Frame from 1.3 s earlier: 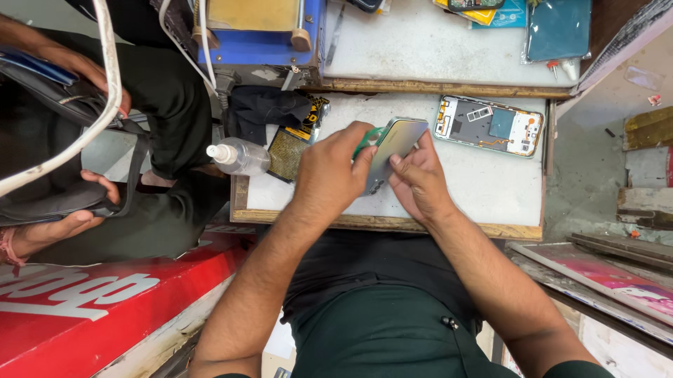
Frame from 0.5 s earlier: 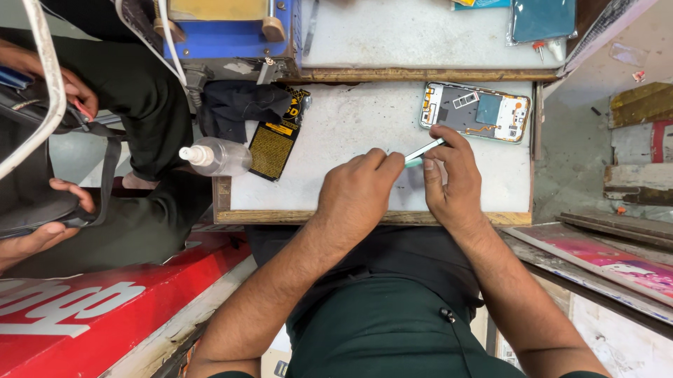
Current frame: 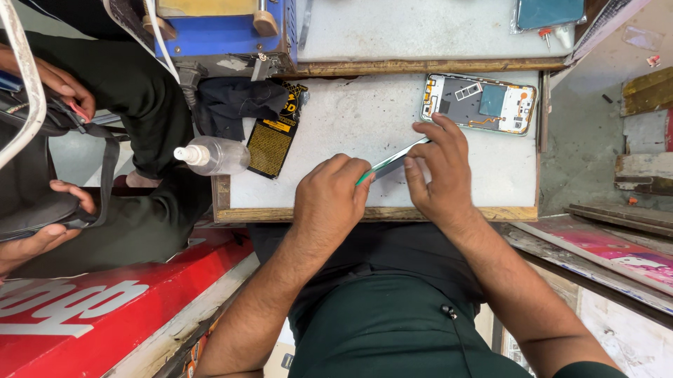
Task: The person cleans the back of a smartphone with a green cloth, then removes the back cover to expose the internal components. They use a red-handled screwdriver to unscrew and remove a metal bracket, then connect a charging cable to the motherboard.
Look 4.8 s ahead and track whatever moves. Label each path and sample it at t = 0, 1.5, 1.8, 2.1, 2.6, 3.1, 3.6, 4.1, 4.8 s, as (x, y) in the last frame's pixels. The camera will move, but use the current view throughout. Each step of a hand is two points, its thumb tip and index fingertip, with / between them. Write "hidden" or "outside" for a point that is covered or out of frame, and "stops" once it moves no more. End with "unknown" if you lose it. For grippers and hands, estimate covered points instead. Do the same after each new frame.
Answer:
light blue smartphone body: (397, 160) (393, 163) (380, 160) (373, 155) stops
iridescent phone back cover with black inside: (397, 165) (393, 168) (381, 165) (373, 155) stops
thin green plastic sheet: (366, 176) (373, 184) (350, 165) (320, 145) stops
clear spray bottle: (216, 156) (216, 156) (216, 156) (216, 156) (222, 154) (299, 180) (302, 177) (335, 77) (359, 18)
left hand: (371, 177)/(365, 170) (363, 188)/(365, 170) (349, 173)/(345, 164) (318, 143)/(308, 144) (247, 158)/(181, 135) (314, 188)/(298, 141) (317, 184)/(302, 137) (362, 98)/(325, 45) (318, 147)/(311, 135)
right hand: (409, 159)/(412, 154) (380, 183)/(398, 166) (369, 180)/(384, 152) (354, 203)/(355, 144) (353, 206)/(349, 146) (349, 204)/(348, 145) (348, 205)/(351, 140) (350, 197)/(359, 135) (350, 208)/(356, 139)

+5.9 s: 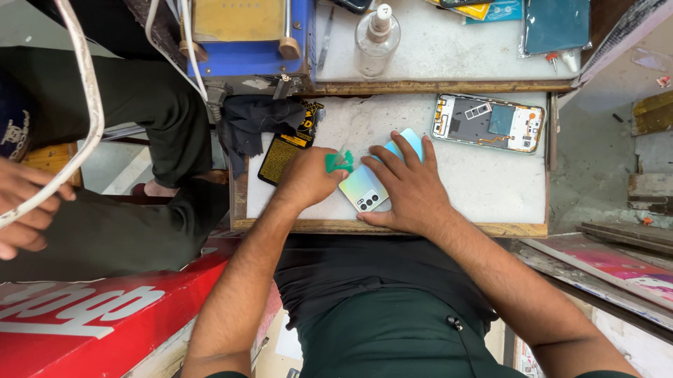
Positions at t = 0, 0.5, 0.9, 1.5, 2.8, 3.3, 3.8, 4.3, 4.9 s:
thin green plastic sheet: (338, 162) (340, 162) (329, 169) (336, 161) (325, 176) (333, 171) (321, 169) (338, 156) (332, 160)
left hand: (346, 175)/(338, 157) (348, 172)/(344, 164) (338, 179)/(331, 166) (343, 172)/(339, 163) (334, 181)/(331, 178) (341, 176)/(334, 175) (332, 171)/(326, 178) (340, 157)/(337, 156) (339, 163)/(332, 152)

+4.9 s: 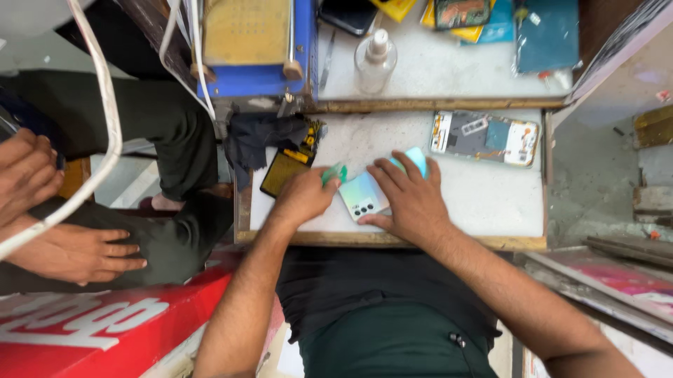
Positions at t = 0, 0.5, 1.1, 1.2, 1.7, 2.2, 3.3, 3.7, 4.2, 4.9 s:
light blue smartphone body: (384, 184) (385, 182) (383, 182) (383, 180) (382, 180) (383, 183) (388, 185) (399, 200) (405, 209) (407, 209)
iridescent phone back cover with black inside: (384, 184) (385, 182) (383, 182) (383, 180) (382, 180) (383, 183) (388, 189) (397, 207) (403, 218) (406, 219)
thin green plastic sheet: (334, 174) (330, 171) (323, 176) (324, 175) (324, 185) (327, 191) (318, 193) (332, 228) (348, 242) (355, 237)
left hand: (341, 177)/(335, 167) (337, 178)/(336, 190) (335, 182)/(334, 203) (335, 184)/(337, 196) (336, 192)/(335, 208) (337, 197)/(335, 200) (328, 195)/(328, 191) (341, 221)/(338, 214) (344, 242)/(345, 232) (345, 233)/(348, 228)
right hand: (361, 224)/(372, 167) (359, 219)/(374, 163) (357, 217)/(373, 163) (358, 216)/(373, 162) (364, 214)/(373, 159) (373, 213)/(370, 160) (380, 213)/(376, 177) (390, 226)/(393, 210) (397, 229)/(403, 225) (398, 225)/(408, 228)

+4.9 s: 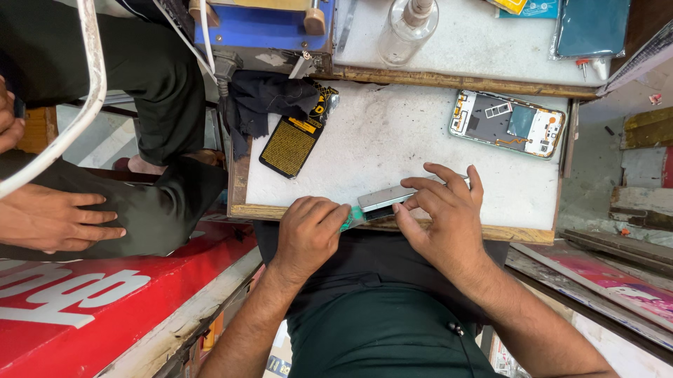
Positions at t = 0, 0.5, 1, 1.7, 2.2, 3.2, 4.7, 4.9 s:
light blue smartphone body: (410, 192) (410, 192) (410, 192) (400, 163) stops
iridescent phone back cover with black inside: (408, 203) (408, 204) (408, 204) (399, 167) stops
thin green plastic sheet: (351, 217) (349, 215) (350, 215) (336, 181) (339, 178) (340, 195) stops
left hand: (341, 213)/(346, 207) (336, 215)/(343, 206) (337, 213)/(342, 207) (337, 184)/(333, 176) (340, 181)/(332, 177) (342, 197)/(338, 191) (343, 201)/(339, 197) (345, 200)/(339, 197)
right hand: (398, 208)/(408, 212) (398, 207)/(408, 211) (397, 206)/(409, 210) (393, 153)/(401, 150) (387, 150)/(398, 144) (386, 157)/(400, 147) stops

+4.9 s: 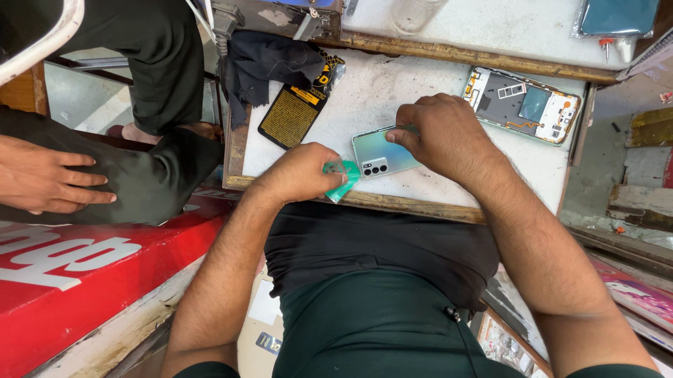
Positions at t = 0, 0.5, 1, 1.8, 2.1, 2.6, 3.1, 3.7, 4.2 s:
iridescent phone back cover with black inside: (400, 151) (401, 152) (402, 155) (403, 158) (405, 163) (405, 166) (408, 167) (413, 177) (420, 194)
thin green plastic sheet: (342, 180) (342, 180) (344, 181) (345, 182) (347, 182) (351, 187) (327, 148) (304, 125) (304, 125)
left hand: (344, 180)/(338, 178) (345, 181)/(339, 179) (347, 181)/(342, 179) (346, 184)/(338, 187) (348, 184)/(341, 186) (352, 188)/(348, 188) (335, 150)/(328, 137) (374, 154)/(360, 137) (374, 159)/(360, 140)
right hand: (389, 139)/(404, 129) (391, 143)/(403, 131) (404, 152)/(411, 141) (408, 159)/(418, 147) (413, 163)/(420, 150) (414, 166)/(419, 151) (412, 168)/(419, 152) (422, 181)/(425, 166) (438, 209)/(434, 202)

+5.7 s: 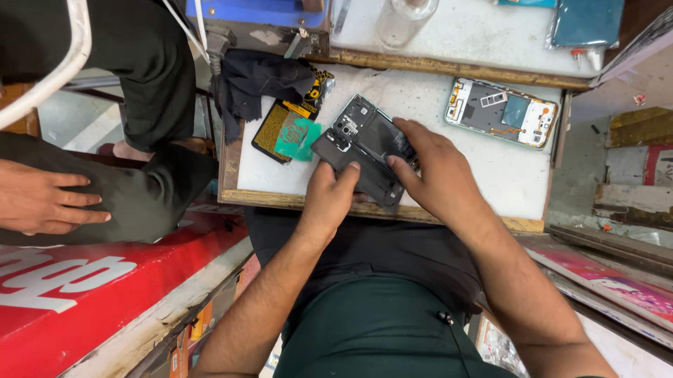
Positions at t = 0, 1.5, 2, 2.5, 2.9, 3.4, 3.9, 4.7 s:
light blue smartphone body: (383, 139) (407, 153) (404, 152) (397, 142) (387, 141) (366, 133) (370, 138) (370, 138)
iridescent phone back cover with black inside: (357, 168) (362, 152) (352, 148) (267, 142) (295, 133) (264, 139) stops
clear spray bottle: (405, 19) (405, 19) (405, 19) (405, 19) (405, 19) (405, 19) (428, 3) outside
left hand: (356, 162)/(356, 154) (351, 153)/(363, 140) (336, 150)/(346, 136) (259, 145)/(255, 131) (301, 145)/(287, 117) (382, 177)/(368, 137) (426, 35)/outside (400, 44)/outside
right hand: (393, 162)/(399, 122) (418, 143)/(400, 123) (417, 140)/(402, 114) (409, 142)/(401, 113) (402, 145)/(397, 106) (388, 149)/(389, 120) (400, 171)/(396, 159) (491, 54)/(505, 39)

